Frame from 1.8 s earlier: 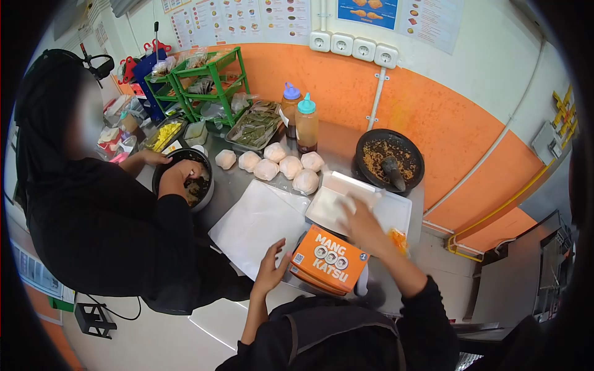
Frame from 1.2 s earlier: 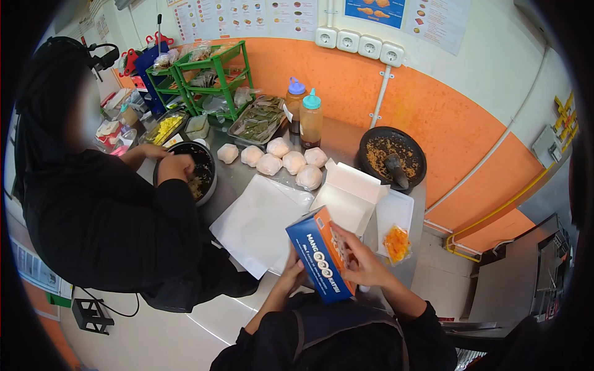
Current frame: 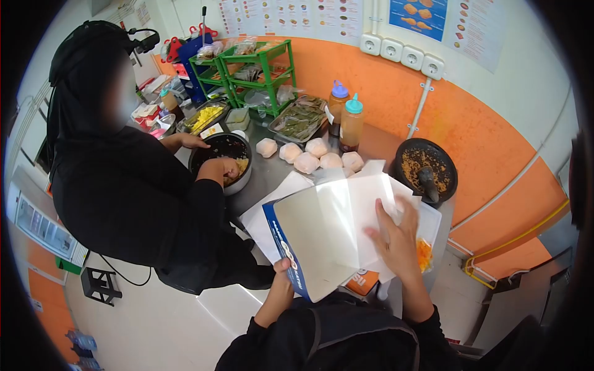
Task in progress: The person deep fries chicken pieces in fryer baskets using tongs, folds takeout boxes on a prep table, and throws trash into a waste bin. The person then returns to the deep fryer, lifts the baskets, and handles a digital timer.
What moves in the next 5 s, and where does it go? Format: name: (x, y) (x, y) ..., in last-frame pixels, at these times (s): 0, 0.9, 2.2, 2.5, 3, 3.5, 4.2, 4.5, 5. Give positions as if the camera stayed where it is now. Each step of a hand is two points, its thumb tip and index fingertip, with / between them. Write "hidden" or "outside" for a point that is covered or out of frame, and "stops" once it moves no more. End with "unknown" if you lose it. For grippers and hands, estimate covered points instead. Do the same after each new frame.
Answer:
orange and blue takeout box: (325, 237) (375, 203) (385, 201) stops
orange and blue takeout box: (362, 281) (362, 281) (313, 262) (285, 261) (315, 263) (354, 244) (348, 255) stops
left hand: (282, 258)/(307, 232) (352, 182)/(345, 157) (276, 255)/(299, 252) (257, 245)/(287, 231) (303, 252)/(316, 244) (334, 239)/(349, 235) outside outside outside
right hand: (374, 226)/(385, 201) (404, 192)/(405, 182) (344, 275)/(350, 250) (324, 269)/(327, 250) (341, 269)/(342, 246) (367, 276)/(372, 262) outside outside outside

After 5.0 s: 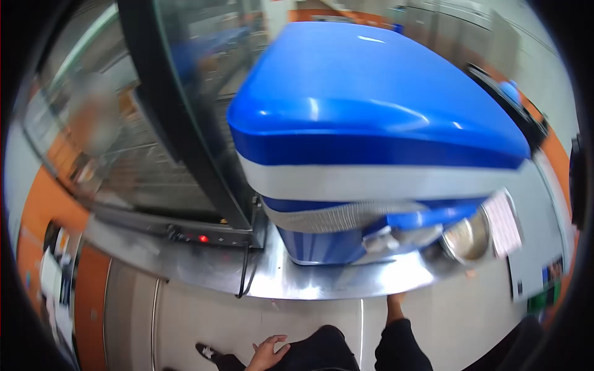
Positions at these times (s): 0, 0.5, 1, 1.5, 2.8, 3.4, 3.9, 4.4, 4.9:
orange and blue takeout box: hidden (254, 356) outside (96, 345) (53, 279) stops
orange and blue takeout box: hidden hidden hidden hidden hidden hidden hidden (419, 322) (381, 352)
left hand: (286, 346)/(281, 338) (245, 368)/(214, 348) outside unknown
right hand: (393, 277)/(397, 274) (240, 369)/(244, 360) outside (54, 319)/(50, 314) (225, 334)/(234, 339) (445, 278)/(449, 268) (442, 271)/(445, 263) (442, 296)/(442, 288) (436, 283)/(433, 276)

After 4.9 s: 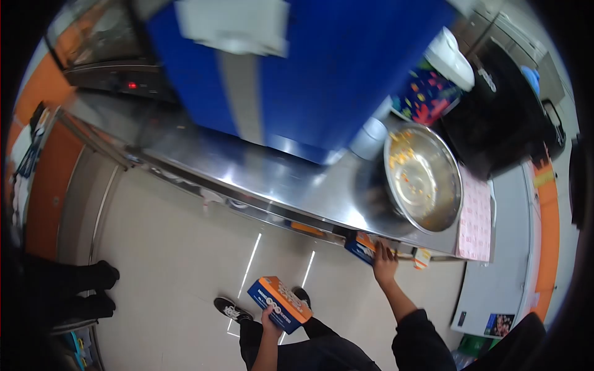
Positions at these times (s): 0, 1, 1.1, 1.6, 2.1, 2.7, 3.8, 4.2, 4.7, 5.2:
orange and blue takeout box: (279, 303) hidden hidden hidden hidden (61, 89) (64, 82) stops
orange and blue takeout box: (366, 248) (96, 101) (77, 103) (75, 102) (75, 102) (74, 101) (31, 102) hidden hidden (40, 86)
left hand: (269, 306)/(276, 297) (24, 227)/(32, 218) (22, 199)/(29, 194) (17, 178)/(22, 166) (26, 140)/(31, 134) (60, 98)/(66, 107) unknown
right hand: (377, 253)/(377, 242) (64, 116)/(67, 98) (40, 126)/(42, 108) (21, 136)/(23, 131) (32, 118)/(31, 107) (70, 107)/(75, 86) (29, 99)/(43, 82) unknown

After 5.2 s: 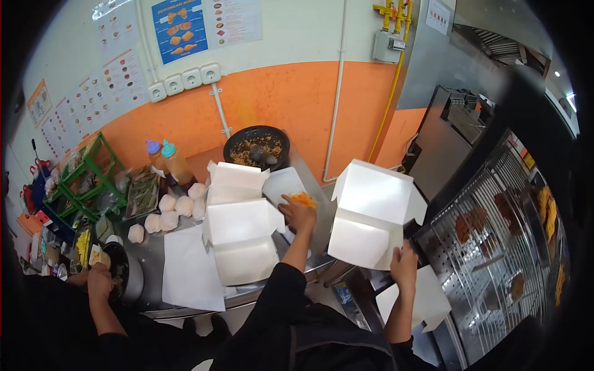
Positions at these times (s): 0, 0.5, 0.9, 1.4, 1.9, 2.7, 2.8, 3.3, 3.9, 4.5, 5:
orange and blue takeout box: (420, 299) (420, 299) (420, 299) (420, 299) (420, 299) (420, 299) (420, 299) (420, 299) (411, 297) (310, 130) (299, 160)
orange and blue takeout box: (371, 219) (364, 216) (367, 212) (365, 210) (367, 209) (340, 217) (339, 217) (317, 214) stops
plastic bag with orange food: (303, 200) (301, 198) (306, 195) (304, 201) (308, 193) (303, 190) (303, 188) (296, 135) (296, 273) (243, 293) (265, 311)
left hand: (309, 201)/(284, 194) (302, 196)/(280, 188) (305, 196)/(295, 192) (299, 198)/(293, 196) (307, 188)/(300, 188) (307, 187)/(298, 186) (307, 187)/(298, 185) (294, 135)/(289, 132) (289, 274)/(280, 269) (241, 295)/(230, 295) (263, 313)/(252, 315)
right hand: (397, 247)/(400, 241) (390, 237)/(392, 231) (390, 233)/(393, 226) (389, 233)/(390, 227) (390, 232)/(393, 227) (368, 233)/(372, 226) (367, 233)/(371, 226) (358, 229)/(370, 214) (399, 326)/(403, 326) (332, 142)/(332, 127) (319, 177)/(316, 166)

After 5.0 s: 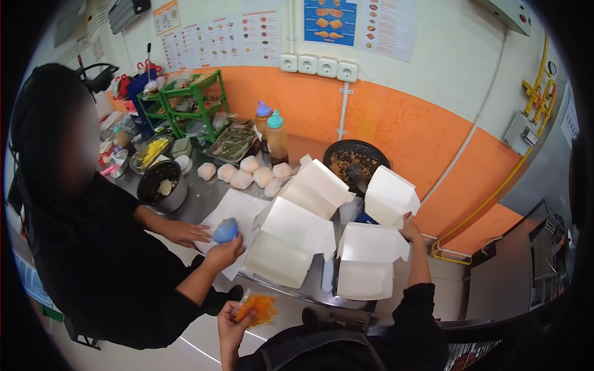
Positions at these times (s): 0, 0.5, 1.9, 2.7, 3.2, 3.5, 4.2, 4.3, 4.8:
plastic bag with orange food: (258, 309) (254, 326) hidden hidden hidden hidden hidden hidden hidden
left hand: (254, 310)/(243, 305) (253, 326)/(243, 322) unknown
right hand: (394, 228)/(399, 216) (389, 220)/(391, 210) (201, 364)/(202, 358) unknown

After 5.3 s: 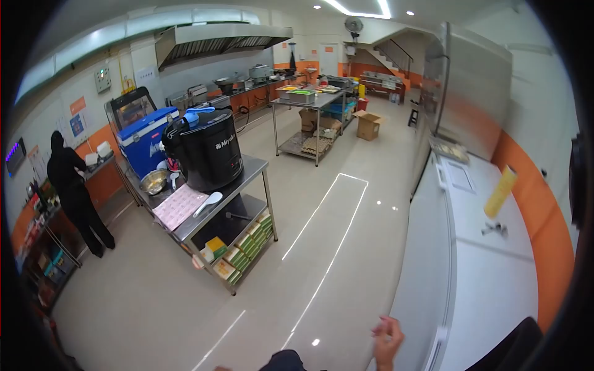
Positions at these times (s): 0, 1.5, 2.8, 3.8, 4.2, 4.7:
red-handled fryer basket with chicken: hidden (223, 83) (211, 82) (211, 78) (210, 80) (207, 89)
red-handled fryer basket with chicken: hidden (218, 85) (208, 81) stops
left hand: (238, 356)/(238, 353) (234, 104)/(234, 106) (216, 97)/(215, 98) stops
right hand: (383, 321)/(381, 323) (255, 115)/(255, 117) (219, 93)/(220, 93) (219, 80)/(219, 80) (217, 79)/(217, 79) (215, 93)/(215, 95)

